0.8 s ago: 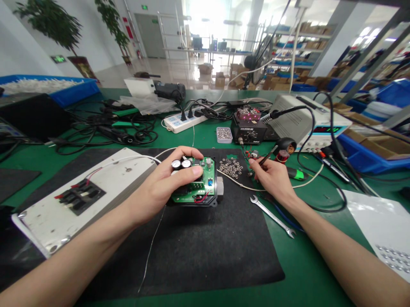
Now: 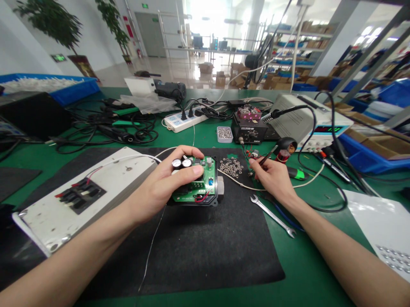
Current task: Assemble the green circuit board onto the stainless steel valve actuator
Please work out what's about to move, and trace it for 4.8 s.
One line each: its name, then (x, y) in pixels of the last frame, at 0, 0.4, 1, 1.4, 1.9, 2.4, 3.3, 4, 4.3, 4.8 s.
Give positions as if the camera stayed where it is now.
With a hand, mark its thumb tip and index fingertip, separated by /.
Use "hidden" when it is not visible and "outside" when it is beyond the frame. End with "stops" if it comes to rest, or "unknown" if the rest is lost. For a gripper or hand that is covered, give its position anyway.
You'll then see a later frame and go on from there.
metal tweezers: (266, 158) (264, 158) (262, 160) (261, 160) (259, 161) (258, 163) (263, 159) (266, 160) (266, 161) (263, 162)
right hand: (250, 159)/(253, 173) (248, 161)/(251, 172) (246, 163)/(249, 171) (246, 164)/(249, 173) (244, 166)/(247, 173) (243, 168)/(246, 176) (244, 164)/(249, 177) (250, 158)/(252, 173) (250, 158)/(252, 173) (246, 160)/(252, 177)

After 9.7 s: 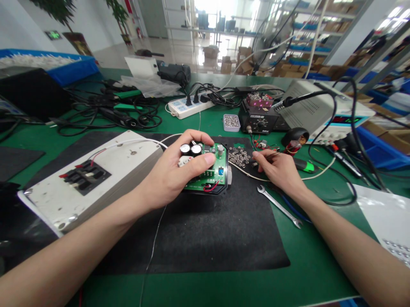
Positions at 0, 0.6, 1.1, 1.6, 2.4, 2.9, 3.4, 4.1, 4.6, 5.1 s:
steel valve actuator with green circuit board: (206, 169) (206, 169) (206, 169) (206, 168) (206, 169) (206, 171) (205, 172) (206, 171) (200, 171) (188, 160)
metal tweezers: (273, 153) (273, 154) (273, 154) (273, 154) (275, 162) (279, 158) (285, 156) (284, 156) (288, 156) (289, 155)
left hand: (218, 157)/(211, 147) (218, 156)/(211, 148) (218, 157)/(211, 147) (219, 157)/(211, 148) (218, 155)/(212, 147) (219, 157)/(212, 148) (220, 158)/(212, 150) (220, 159)/(212, 149) (198, 154)/(197, 142) (175, 133)/(184, 130)
right hand: (253, 152)/(258, 169) (253, 152)/(258, 169) (252, 152)/(258, 169) (251, 153)/(257, 168) (252, 154)/(255, 165) (267, 142)/(256, 160) (272, 138)/(260, 151) (271, 139)/(259, 153) (274, 137)/(259, 152) (278, 135)/(259, 151)

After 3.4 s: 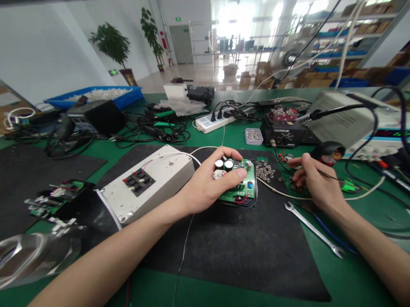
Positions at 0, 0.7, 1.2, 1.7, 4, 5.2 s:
steel valve actuator with green circuit board: (236, 183) (236, 183) (229, 182) (217, 171) (271, 182) (246, 183)
metal tweezers: (316, 171) (315, 171) (320, 171) (321, 171) (291, 182) (292, 204)
white test box with black terminals: (146, 183) (146, 183) (146, 183) (146, 183) (146, 183) (156, 188)
left hand: (251, 172)/(241, 163) (251, 173)/(240, 162) (230, 168)/(226, 155) (209, 148)/(214, 145) (293, 155)/(276, 145) (170, 158)/(163, 155)
right hand: (300, 152)/(287, 164) (299, 153)/(285, 167) (303, 152)/(285, 166) (307, 150)/(286, 165) (271, 181)/(267, 168) (261, 195)/(259, 178)

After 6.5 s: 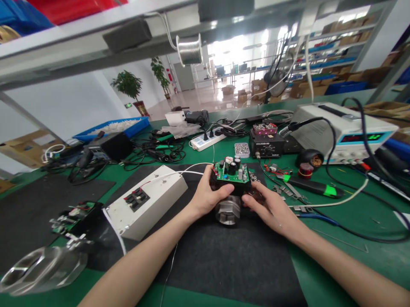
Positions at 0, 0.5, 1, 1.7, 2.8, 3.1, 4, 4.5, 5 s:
steel valve actuator with green circuit board: (231, 189) (224, 186) (219, 184) (229, 184) (218, 187) (215, 183) (211, 186) stops
metal tweezers: (263, 201) (268, 205) (268, 207) (253, 213) (259, 214) (255, 220) (261, 221) (263, 217) (264, 215)
right hand: (241, 196)/(241, 191) (242, 193)/(243, 189) (241, 193)/(243, 194) (242, 196)/(232, 190) (235, 202)/(233, 195) (232, 208)/(230, 199) (234, 206)/(232, 200) (235, 202)/(233, 199) (235, 200)/(234, 200)

